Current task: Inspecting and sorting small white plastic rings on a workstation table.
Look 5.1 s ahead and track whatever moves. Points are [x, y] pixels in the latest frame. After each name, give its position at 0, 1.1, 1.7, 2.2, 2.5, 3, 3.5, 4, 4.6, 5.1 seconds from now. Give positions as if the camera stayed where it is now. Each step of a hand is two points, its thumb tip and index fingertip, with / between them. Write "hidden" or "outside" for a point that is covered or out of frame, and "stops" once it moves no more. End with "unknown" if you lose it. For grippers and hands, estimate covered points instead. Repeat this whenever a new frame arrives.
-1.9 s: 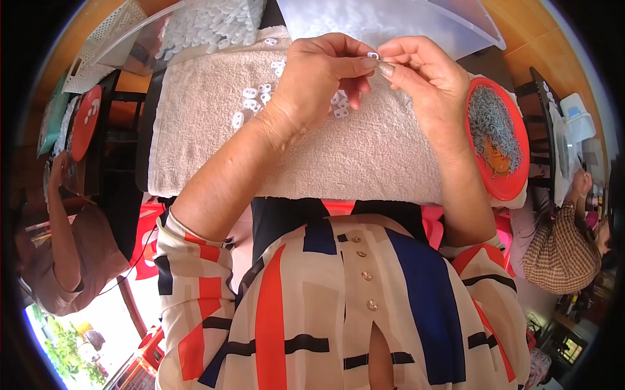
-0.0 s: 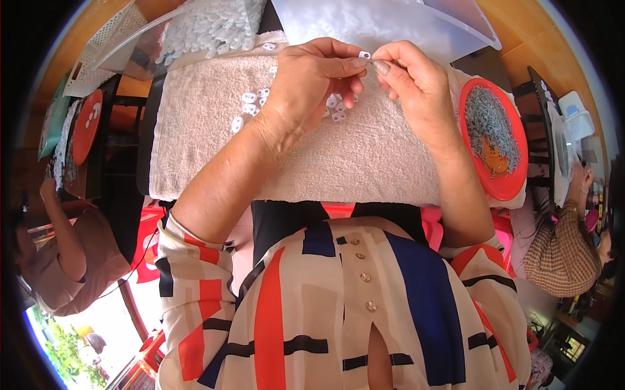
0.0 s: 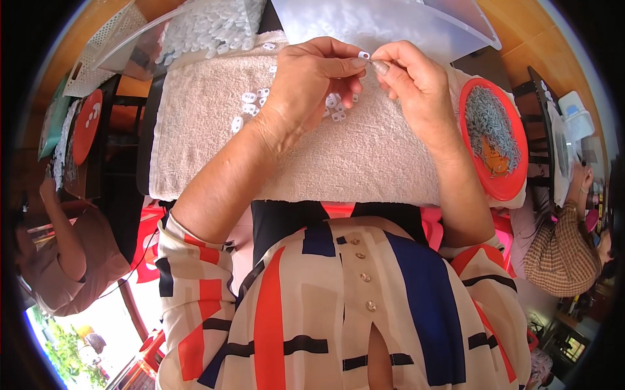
white plastic oval ring: [364, 56] [343, 34] [330, 29] [309, 29] [307, 33] [311, 29] [336, 37] [343, 43] stops
left hand: [359, 59]/[362, 57] [343, 39]/[342, 43] [328, 33]/[325, 34] [309, 32]/[306, 30] [307, 34]/[302, 35] [308, 29]/[306, 33] [332, 39]/[330, 43] [341, 44]/[339, 48] [342, 43]/[339, 44] [347, 46]/[341, 47]
right hand: [382, 68]/[380, 64] [377, 62]/[373, 57] [355, 73]/[352, 68] [335, 57]/[327, 54] [333, 62]/[320, 59] [342, 49]/[330, 42] [376, 49]/[365, 50] [373, 45]/[363, 42] stops

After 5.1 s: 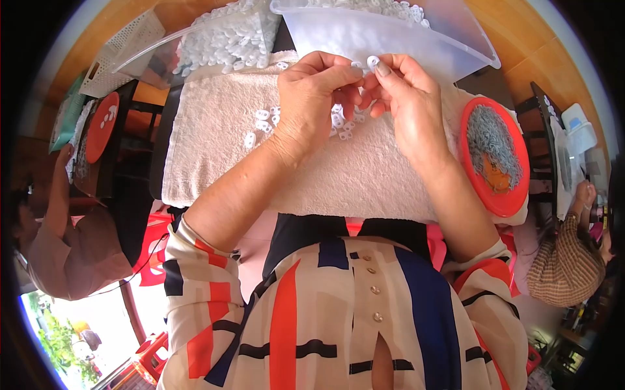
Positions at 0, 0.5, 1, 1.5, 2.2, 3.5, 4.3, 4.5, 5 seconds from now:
white plastic oval ring: [356, 65] [358, 69] [363, 73] [367, 79] [361, 66] [363, 76] hidden hidden hidden
white plastic oval ring: [373, 62] [375, 62] [371, 68] [372, 76] [366, 65] [365, 73] hidden hidden hidden
left hand: [356, 68]/[350, 69] [358, 72]/[351, 73] [362, 74]/[357, 74] [377, 89]/[375, 70] [356, 68]/[355, 73] [369, 81]/[368, 69] outside [320, 83]/[318, 76] [319, 91]/[319, 89]
right hand: [379, 65]/[370, 66] [380, 65]/[373, 68] [380, 69]/[371, 74] [383, 72]/[373, 84] [375, 69]/[370, 72] [377, 73]/[364, 83] [409, 46]/[386, 61] [411, 44]/[402, 60] [403, 77]/[409, 81]

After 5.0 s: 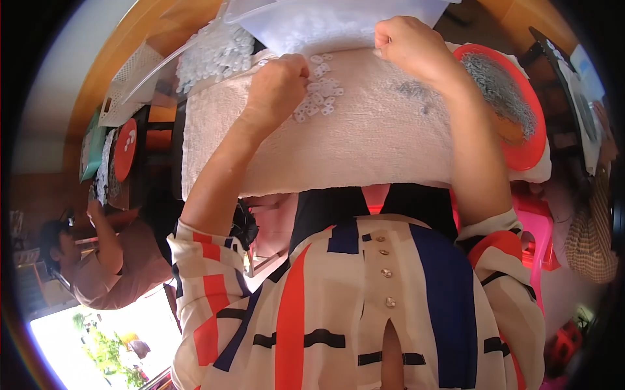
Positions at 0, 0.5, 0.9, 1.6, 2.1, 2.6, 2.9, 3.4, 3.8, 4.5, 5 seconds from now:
tiny metal spring: hidden hidden hidden [357, 38] [351, 34] [342, 36] [335, 43] hidden hidden hidden hidden
left hand: [304, 78]/[303, 76] [386, 87]/[383, 85] [384, 82]/[383, 81] [350, 33]/[355, 45] [341, 34]/[348, 42] [265, 63]/[266, 60] [268, 66]/[266, 62] [257, 63]/[256, 62] [233, 72]/[232, 68] [236, 76]/[235, 74] [235, 79]/[234, 76]
right hand: [376, 43]/[384, 46] [375, 30]/[385, 33] [371, 34]/[389, 38] [366, 38]/[356, 34] [361, 35]/[355, 31] [354, 37]/[349, 32] [349, 42]/[343, 37] [344, 40]/[346, 38] [335, 41]/[337, 39] [343, 43]/[342, 37] [347, 47]/[344, 43]

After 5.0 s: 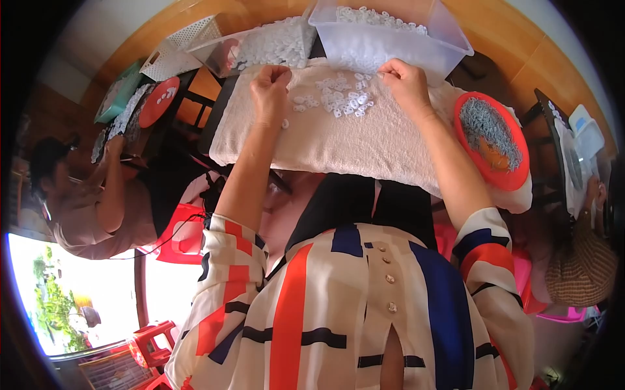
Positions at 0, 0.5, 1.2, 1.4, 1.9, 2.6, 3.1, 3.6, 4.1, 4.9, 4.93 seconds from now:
white plastic oval ring: hidden hidden [375, 70] [382, 65] [391, 70] [376, 73] [378, 70] [380, 62] [382, 66] stops
left hand: [289, 72]/[289, 70] [291, 73]/[288, 72] [372, 71]/[371, 62] [381, 66]/[379, 59] [385, 67]/[385, 68] [374, 71]/[377, 73] [373, 66]/[375, 70] [375, 58]/[376, 64] [376, 62]/[379, 67] stops
right hand: [383, 75]/[381, 71] [382, 75]/[382, 72] [386, 63]/[383, 63] [389, 62]/[387, 61] [398, 63]/[399, 58] [386, 70]/[387, 66] [393, 63]/[389, 62] stops

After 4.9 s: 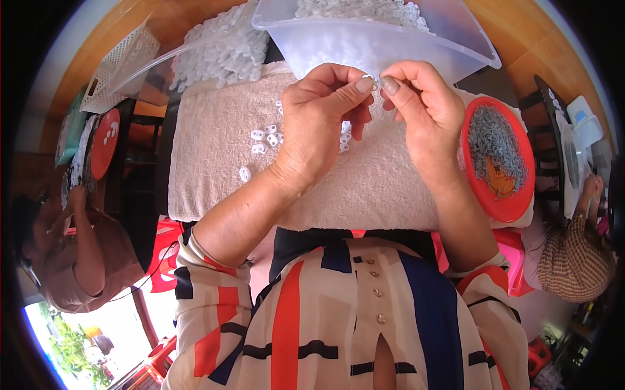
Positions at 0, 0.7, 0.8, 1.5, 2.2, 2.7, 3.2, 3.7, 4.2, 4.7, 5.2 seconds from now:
white plastic oval ring: [369, 79] [360, 84] [361, 83] [367, 78] [377, 80] [371, 81] [400, 105] [410, 125] [377, 69] [362, 66] [363, 73]
white plastic oval ring: [257, 135] [257, 135] [257, 135] [257, 135] [257, 135] [257, 135] [257, 135] [277, 123] [301, 111] [389, 67] [377, 72]
tiny metal spring: [379, 80] [365, 85] [366, 84] [375, 77] [386, 84] hidden hidden hidden hidden hidden hidden
left hand: [365, 78]/[365, 82] [358, 83]/[360, 87] [358, 82]/[359, 87] [363, 78]/[363, 83] [375, 84]/[371, 88] [370, 83]/[366, 88] [396, 111]/[381, 106] [405, 125]/[386, 122] [377, 86]/[364, 83] [359, 67]/[359, 73] [357, 73]/[359, 76]
right hand: [388, 82]/[386, 76] [374, 88]/[373, 84] [373, 88]/[373, 84] [384, 77]/[381, 77] [391, 85]/[389, 87] [382, 85]/[379, 84] [346, 96]/[345, 93] [276, 124]/[257, 131] [314, 100]/[315, 101] [403, 67]/[390, 63] [392, 75]/[378, 71]

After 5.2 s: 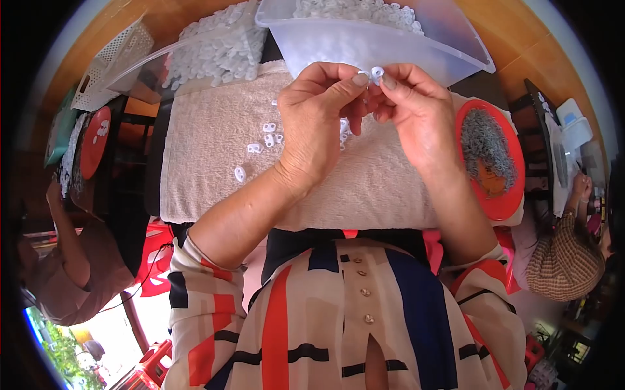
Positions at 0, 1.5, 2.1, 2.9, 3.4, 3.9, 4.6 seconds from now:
white plastic oval ring: [363, 74] [368, 82] [377, 89] [373, 96] [377, 83] [373, 90] [233, 2]
white plastic oval ring: [377, 74] [377, 78] [384, 85] [379, 93] [382, 80] [378, 88] [233, 0]
left hand: [357, 74]/[358, 77] [363, 85]/[357, 85] [377, 94]/[380, 79] [377, 101]/[375, 91] [377, 88]/[380, 78] [382, 95]/[384, 84] outside
right hand: [391, 77]/[377, 73] [386, 84]/[379, 88] [396, 86]/[386, 101] [389, 91]/[379, 106] [393, 79]/[377, 94] [387, 88]/[375, 104] [400, 70]/[382, 92]

